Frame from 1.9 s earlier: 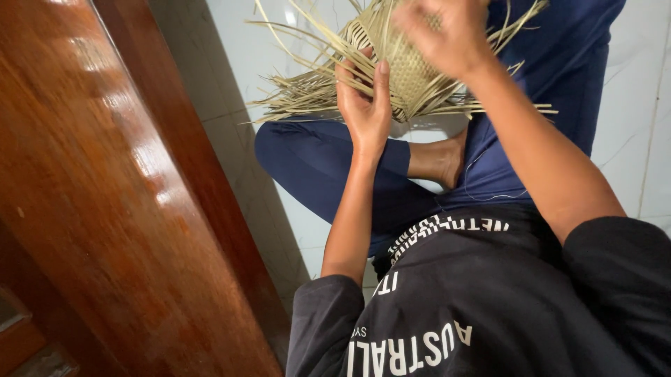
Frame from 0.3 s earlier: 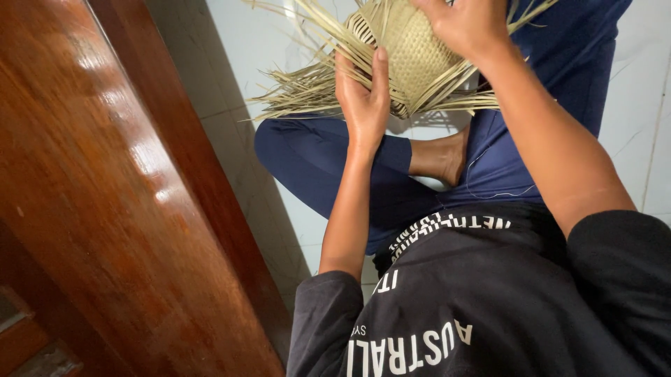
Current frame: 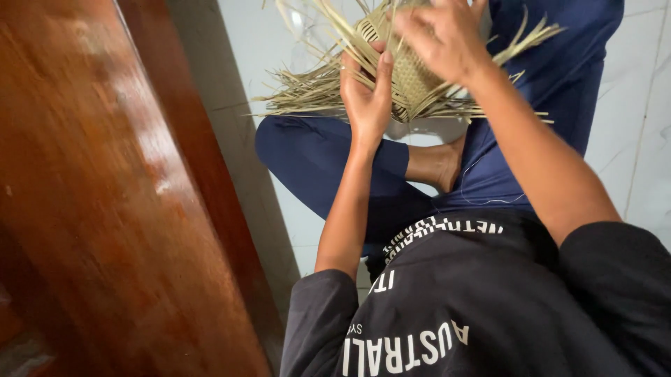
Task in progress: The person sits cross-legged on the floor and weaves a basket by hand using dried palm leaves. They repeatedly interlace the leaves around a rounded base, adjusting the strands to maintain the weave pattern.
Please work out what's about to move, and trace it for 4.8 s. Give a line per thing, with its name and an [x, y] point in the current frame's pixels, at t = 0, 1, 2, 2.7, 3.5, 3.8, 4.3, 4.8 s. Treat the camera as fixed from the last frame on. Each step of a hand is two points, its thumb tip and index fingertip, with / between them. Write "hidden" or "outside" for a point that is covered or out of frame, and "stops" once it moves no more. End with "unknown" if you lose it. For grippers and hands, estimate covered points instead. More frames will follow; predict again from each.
partly woven palm-leaf basket: [405, 61] [410, 65] [385, 65] [396, 78] stops
left hand: [384, 56]/[381, 47] [385, 55]/[391, 51] [354, 54]/[353, 31] [383, 72]/[376, 78] [383, 76]/[380, 75] stops
right hand: [399, 20]/[401, 33] [370, 18]/[376, 19] [384, 30]/[404, 34] [401, 43]/[417, 49] [404, 31]/[407, 34] [391, 28]/[400, 37] [391, 48]/[395, 48] [392, 54]/[401, 54]

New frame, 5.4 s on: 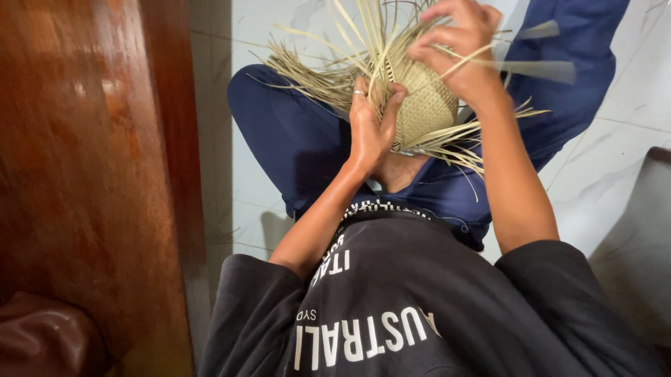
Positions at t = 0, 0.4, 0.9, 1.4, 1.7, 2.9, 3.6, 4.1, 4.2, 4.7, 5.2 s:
left hand: [398, 92]/[403, 92] [394, 88]/[385, 78] [390, 87]/[384, 85] [392, 89]/[394, 86] [392, 89]/[393, 84] [387, 80]/[382, 76] [391, 83]/[393, 77] [394, 83]/[396, 80] [393, 82]/[379, 67] [386, 76]/[384, 71] [385, 75]/[385, 78]
right hand: [407, 53]/[417, 59] [395, 63]/[393, 66] [416, 58]/[429, 67] [411, 74]/[420, 79] [406, 70]/[415, 71] [403, 56]/[416, 59] [405, 67]/[418, 68] [376, 53]/[385, 45] [371, 57]/[374, 52] [400, 77]/[387, 62] [402, 55]/[419, 57]

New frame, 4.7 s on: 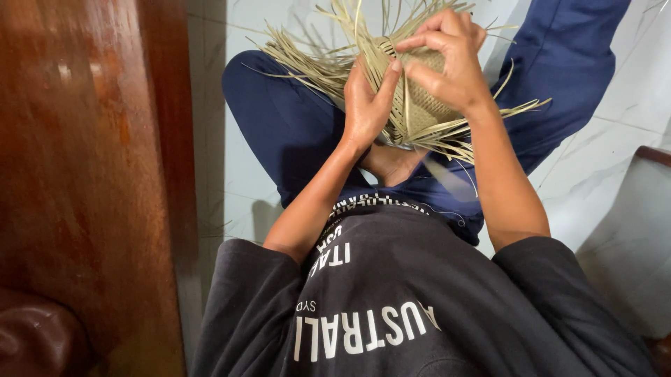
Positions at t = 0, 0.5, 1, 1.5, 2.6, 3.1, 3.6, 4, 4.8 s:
left hand: [395, 63]/[393, 58] [394, 62]/[393, 65] [397, 65]/[394, 56] [399, 61]/[402, 55] [397, 58]/[385, 38] [398, 57]/[395, 55] [400, 55]/[403, 60] [396, 55]/[398, 57] [393, 50]/[386, 46]
right hand: [408, 65]/[396, 49] [409, 43]/[426, 46] [407, 43]/[414, 48] [412, 55]/[419, 55] [430, 29]/[436, 35] [403, 48]/[414, 51] [407, 62]/[411, 55] [398, 29]/[402, 28] [401, 40]/[417, 45]

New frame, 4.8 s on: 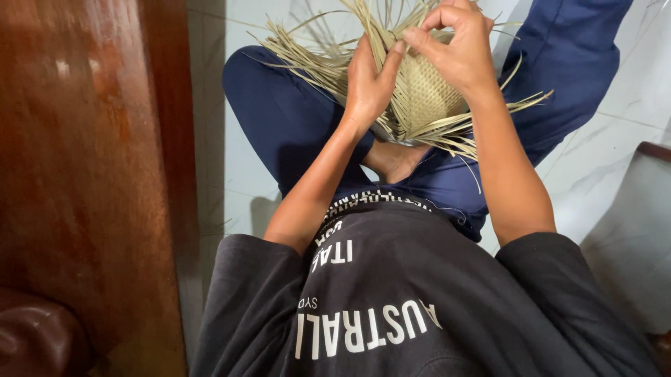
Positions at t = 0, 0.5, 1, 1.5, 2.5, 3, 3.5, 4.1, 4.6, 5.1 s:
left hand: [398, 44]/[391, 40] [399, 47]/[386, 30] [398, 48]/[400, 42] [401, 47]/[384, 33] [399, 44]/[398, 34] [399, 42]/[398, 35] [398, 40]/[392, 30] [397, 43]/[385, 26] [397, 38]/[398, 35] [397, 34]/[389, 22]
right hand: [406, 34]/[422, 39] [421, 24]/[431, 32] [406, 37]/[417, 39] [389, 28]/[391, 25] [404, 33]/[418, 36] [411, 14]/[410, 7] unknown

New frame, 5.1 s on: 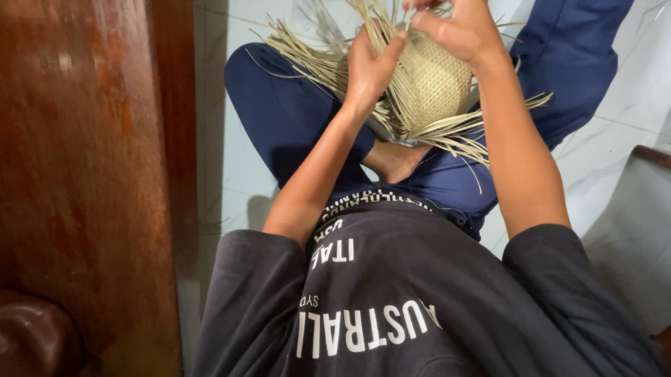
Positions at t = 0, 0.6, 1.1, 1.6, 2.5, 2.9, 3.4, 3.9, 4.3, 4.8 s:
left hand: [403, 32]/[395, 20] [402, 35]/[391, 19] [406, 32]/[409, 34] [403, 31]/[396, 12] [398, 30]/[394, 10] [400, 29]/[393, 8] [401, 28]/[396, 13] [399, 29]/[402, 24] [398, 40]/[388, 36] [407, 86]/[380, 54]
right hand: [417, 20]/[411, 10] [427, 9]/[441, 31] [425, 25]/[424, 23] [417, 22]/[412, 10] [411, 148]/[413, 59] [408, 134]/[413, 57] [405, 72]/[415, 52] [407, 41]/[415, 39] [464, 38]/[482, 78] [494, 83]/[478, 83]

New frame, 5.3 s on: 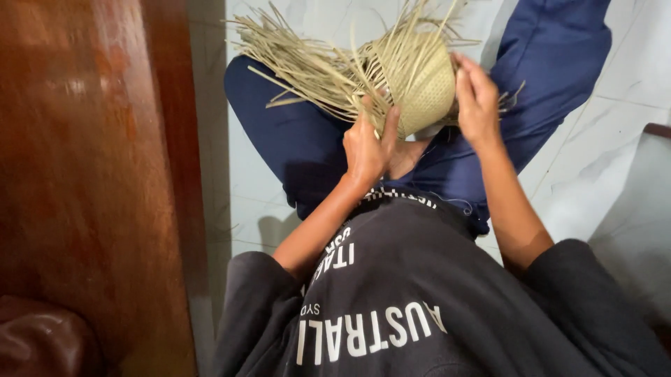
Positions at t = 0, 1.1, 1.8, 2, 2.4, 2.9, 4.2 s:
partly woven palm-leaf basket: [407, 84] [398, 84] [403, 88] [401, 89] [401, 84] [397, 81] [410, 63]
left hand: [396, 111]/[378, 89] [395, 108]/[364, 55] [396, 109]/[351, 43] [399, 111]/[354, 46] [393, 101]/[374, 54] [383, 90]/[373, 92] [397, 91]/[393, 89]

